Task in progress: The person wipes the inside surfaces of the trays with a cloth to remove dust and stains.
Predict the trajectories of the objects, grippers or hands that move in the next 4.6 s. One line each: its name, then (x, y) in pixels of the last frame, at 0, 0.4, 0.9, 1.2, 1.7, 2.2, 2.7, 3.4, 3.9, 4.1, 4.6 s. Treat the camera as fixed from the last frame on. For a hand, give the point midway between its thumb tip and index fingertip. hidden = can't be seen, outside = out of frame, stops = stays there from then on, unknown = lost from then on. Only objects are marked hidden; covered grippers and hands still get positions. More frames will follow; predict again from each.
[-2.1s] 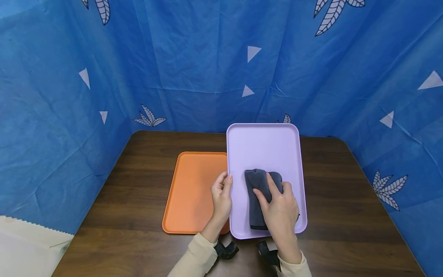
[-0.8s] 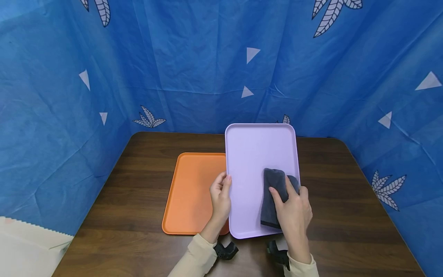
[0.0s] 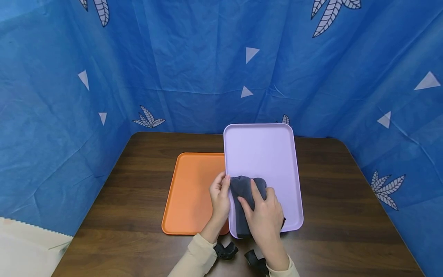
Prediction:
dark gray cloth: (249, 204) (244, 205) (250, 204) (259, 204) (280, 201) (281, 201) (278, 203) (252, 209) (245, 214) (246, 214) (255, 212)
right hand: (245, 191) (238, 194) (246, 192) (256, 191) (279, 189) (282, 189) (277, 191) (248, 198) (238, 203) (239, 203) (250, 201)

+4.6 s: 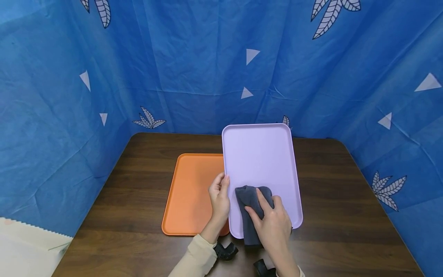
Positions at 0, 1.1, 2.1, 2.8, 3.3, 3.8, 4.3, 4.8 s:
dark gray cloth: (255, 213) (283, 209) (262, 218) (248, 225) (258, 221) (284, 217) (282, 217) (270, 216)
right hand: (251, 201) (282, 197) (258, 206) (241, 213) (254, 209) (282, 205) (281, 205) (268, 204)

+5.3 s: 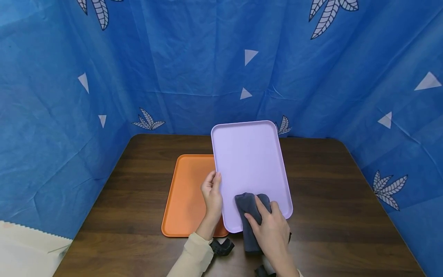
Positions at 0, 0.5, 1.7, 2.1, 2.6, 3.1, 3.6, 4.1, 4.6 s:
purple tray: (251, 174) (252, 174) (247, 168) stops
dark gray cloth: (255, 221) (243, 226) (271, 213) (275, 211) (273, 210) (264, 211) (240, 218) (239, 219) (243, 222)
left hand: (220, 173) (220, 173) (215, 167) (215, 165) stops
right hand: (250, 208) (236, 216) (268, 202) (272, 200) (271, 200) (261, 201) (234, 208) (230, 210) (235, 213)

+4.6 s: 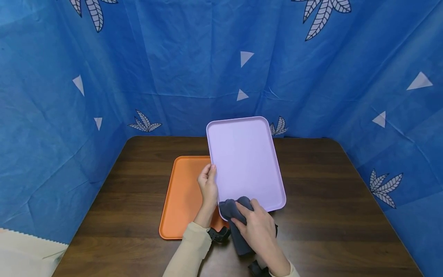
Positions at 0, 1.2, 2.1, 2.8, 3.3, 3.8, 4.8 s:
purple tray: (246, 166) (251, 167) (270, 180) (277, 184) stops
dark gray cloth: (241, 222) (286, 218) (320, 209) (313, 210) (309, 212) (308, 213) (301, 214)
left hand: (214, 165) (216, 167) (236, 173) (248, 175) (247, 174) (241, 173) (162, 186)
right hand: (233, 214) (283, 207) (326, 198) (318, 200) (313, 201) (311, 202) (304, 202)

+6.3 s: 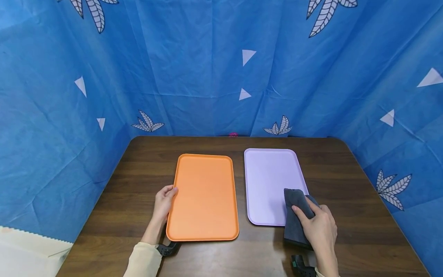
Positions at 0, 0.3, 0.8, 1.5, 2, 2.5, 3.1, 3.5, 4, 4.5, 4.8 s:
orange tray: (204, 195) (207, 194) (214, 180) (239, 166) (244, 171) (247, 171) (249, 173) (247, 172) (242, 169) stops
dark gray cloth: (300, 217) (299, 216) (300, 208) (282, 149) (271, 138) (262, 140) (233, 142) (241, 141) (267, 141) (269, 143) (265, 144)
left hand: (175, 189) (177, 187) (181, 176) (202, 163) (208, 165) (210, 166) (212, 167) (211, 167) (206, 165) stops
right hand: (302, 205) (301, 205) (303, 196) (284, 134) (270, 122) (259, 124) (228, 127) (238, 126) (265, 125) (268, 126) (265, 128)

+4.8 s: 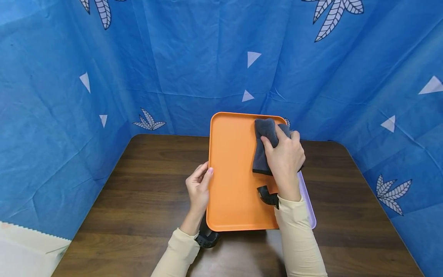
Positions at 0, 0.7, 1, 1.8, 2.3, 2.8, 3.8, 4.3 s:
dark gray cloth: (270, 145) (246, 150) (232, 154) (248, 149) (264, 150) (263, 152) (226, 164) (234, 162)
right hand: (269, 130) (241, 135) (227, 140) (244, 134) (261, 135) (261, 137) (220, 150) (229, 149)

